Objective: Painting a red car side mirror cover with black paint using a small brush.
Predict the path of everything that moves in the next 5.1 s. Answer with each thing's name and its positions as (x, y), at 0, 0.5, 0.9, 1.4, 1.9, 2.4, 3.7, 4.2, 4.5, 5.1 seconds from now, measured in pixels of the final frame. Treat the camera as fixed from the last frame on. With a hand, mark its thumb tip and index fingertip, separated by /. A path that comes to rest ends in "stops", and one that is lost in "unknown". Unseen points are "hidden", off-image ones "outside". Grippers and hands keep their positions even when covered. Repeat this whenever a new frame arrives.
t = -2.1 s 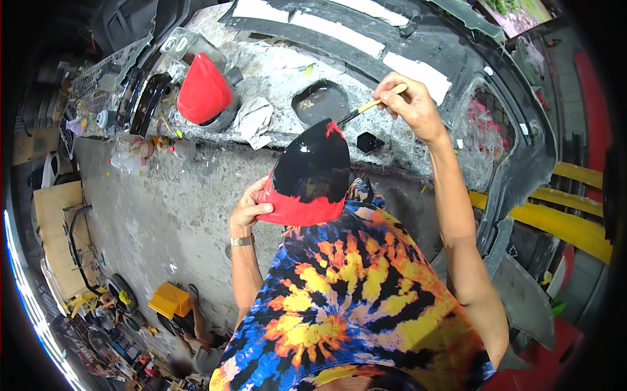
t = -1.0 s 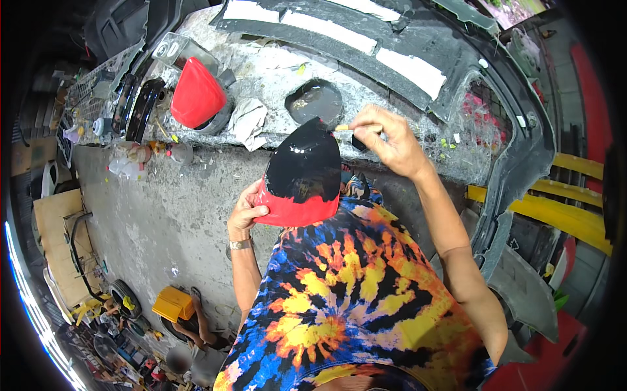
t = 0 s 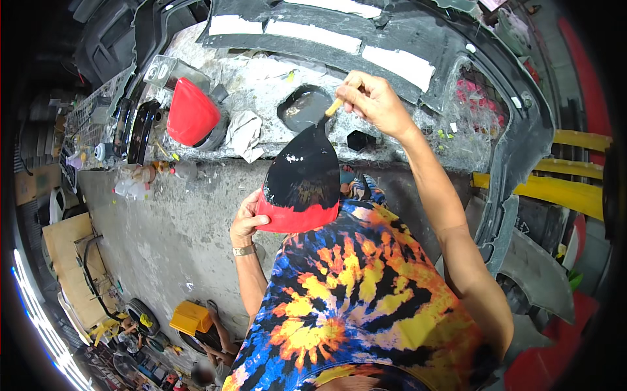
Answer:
red mirror cover partly painted black: (302, 185) (303, 187) (303, 185) (298, 181) (298, 183) (304, 185) (282, 195) (272, 191) (268, 181) (267, 181)
small wooden-handled paintbrush: (330, 115) (321, 116) (327, 127) (339, 152) (342, 170) (344, 95) (310, 169) (316, 148) (330, 141) (331, 139)
left hand: (269, 221)/(269, 185) (271, 222)/(271, 185) (271, 221)/(272, 185) (268, 214)/(269, 183) (268, 220)/(268, 186) (276, 227)/(270, 191) (306, 240)/(295, 218) (309, 228)/(305, 211) (310, 225)/(297, 210) (307, 227)/(294, 209)

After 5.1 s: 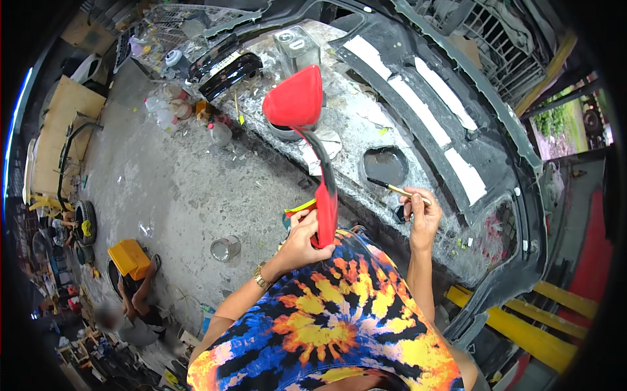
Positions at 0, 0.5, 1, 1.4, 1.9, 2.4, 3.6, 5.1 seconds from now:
red mirror cover partly painted black: (324, 190) (263, 174) (245, 185) (271, 184) (282, 197) (284, 196) (306, 217) (314, 166)
small wooden-handled paintbrush: (398, 190) (405, 173) (379, 174) (390, 170) (392, 177) (368, 210) (429, 201) (418, 217)
left hand: (330, 246)/(330, 224) (222, 187)/(242, 177) (211, 196)/(227, 189) (225, 198)/(247, 183) (232, 206)/(256, 192) (236, 201)/(261, 187) (246, 217)/(274, 209) (284, 190)/(287, 182)
right hand: (415, 194)/(408, 189) (423, 179)/(416, 172) (396, 179)/(389, 173) (406, 176)/(400, 169) (391, 190)/(396, 178) (366, 230)/(374, 218) (436, 201)/(430, 203) (426, 214)/(419, 215)

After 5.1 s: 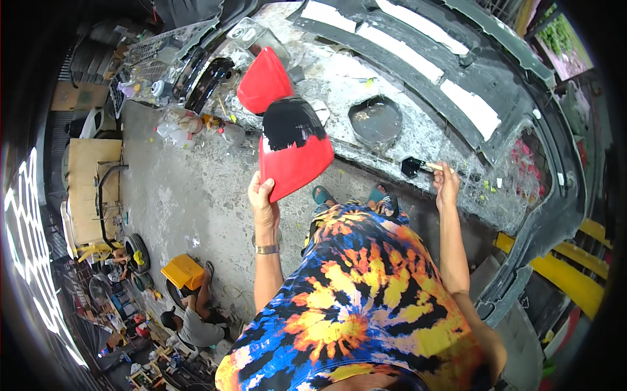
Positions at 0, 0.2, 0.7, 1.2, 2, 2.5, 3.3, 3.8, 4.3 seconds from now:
red mirror cover partly painted black: (293, 146) (308, 142) (338, 136) (324, 137) (316, 139) (316, 138) (296, 127) (285, 124) (281, 118)
small wooden-handled paintbrush: (435, 167) (443, 166) (381, 146) (347, 126) (310, 166) (323, 169) (330, 156) (333, 149) (331, 141)
left hand: (269, 178)/(272, 169) (266, 168)/(279, 157) (294, 148)/(304, 146) (287, 143)/(298, 142) (285, 149)/(299, 150) (277, 148)/(291, 145) (256, 144)/(267, 134) (225, 146)/(252, 129) (223, 151)/(250, 125)
right hand: (443, 163)/(436, 164) (457, 165)/(448, 165) (408, 142)/(394, 141) (353, 130)/(350, 128) (318, 165)/(315, 164) (332, 179)/(331, 170) (341, 144)/(332, 139) (330, 145)/(319, 140) (325, 136)/(316, 134)

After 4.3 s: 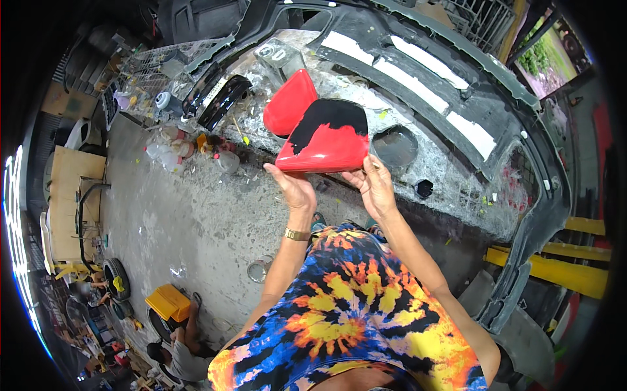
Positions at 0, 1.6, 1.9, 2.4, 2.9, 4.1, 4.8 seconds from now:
red mirror cover partly painted black: (326, 138) (322, 172) (324, 174) (321, 171) (320, 169) (320, 167) (318, 172)
small wooden-handled paintbrush: (373, 162) (326, 191) (336, 184) (341, 194) (335, 190) (327, 189) (360, 156)
left hand: (262, 166)/(287, 143) (267, 161)/(282, 177) (268, 160)/(284, 178) (254, 162)/(271, 173) (254, 159)/(271, 171) (260, 157)/(280, 173) (255, 163)/(276, 181)
right hand: (369, 157)/(358, 155) (340, 187)/(333, 184) (341, 191)/(338, 180) (347, 201)/(343, 193) (340, 196)/(337, 189) (339, 187)/(328, 185) (367, 160)/(362, 156)

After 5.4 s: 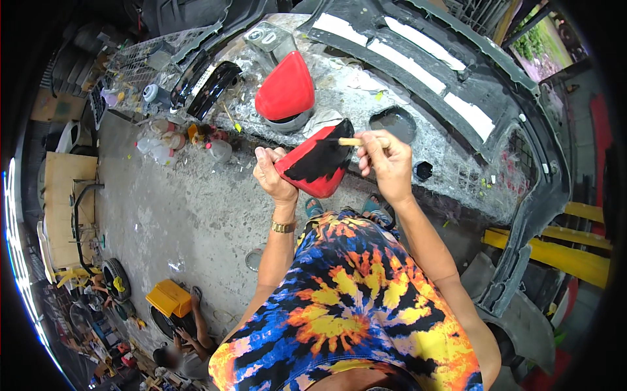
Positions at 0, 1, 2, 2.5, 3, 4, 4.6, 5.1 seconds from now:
red mirror cover partly painted black: (317, 158) (316, 157) (306, 166) (315, 150) (356, 137) (371, 138) (353, 132) (345, 126)
small wooden-handled paintbrush: (353, 142) (318, 177) (436, 157) (425, 176) (435, 178) (420, 173) (404, 165) (402, 173)
left hand: (255, 150)/(277, 167) (251, 139)/(271, 156) (277, 188)/(270, 156) (289, 192)/(281, 167) (322, 165)/(312, 140) (340, 151)/(337, 127) (325, 126)/(321, 110) (316, 116)/(311, 101)
right hand: (367, 136)/(357, 138) (327, 188)/(324, 178) (451, 160)/(442, 157) (424, 175)/(425, 173) (448, 177)/(441, 178) (422, 181)/(423, 175) (407, 184)/(415, 178) (403, 187)/(408, 179)

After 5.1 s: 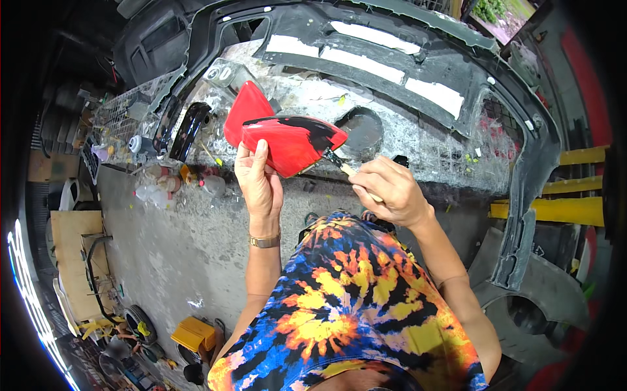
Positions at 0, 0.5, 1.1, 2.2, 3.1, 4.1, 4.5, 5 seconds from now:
red mirror cover partly painted black: (292, 143) (285, 142) (282, 140) (271, 139) (268, 138) stops
small wooden-handled paintbrush: (352, 174) (357, 161) (334, 173) (334, 175) (329, 164) (327, 164) (314, 166) (321, 174)
left hand: (262, 142)/(256, 129) (256, 143)/(249, 128) (249, 141)/(243, 125) (238, 142)/(233, 125) (235, 146)/(229, 131) unknown
right hand: (357, 187)/(357, 179) (362, 163)/(362, 158) (340, 188)/(338, 179) (343, 189)/(340, 180) (331, 181)/(332, 169) (331, 184)/(333, 172) (327, 189)/(325, 179) (331, 193)/(329, 182)

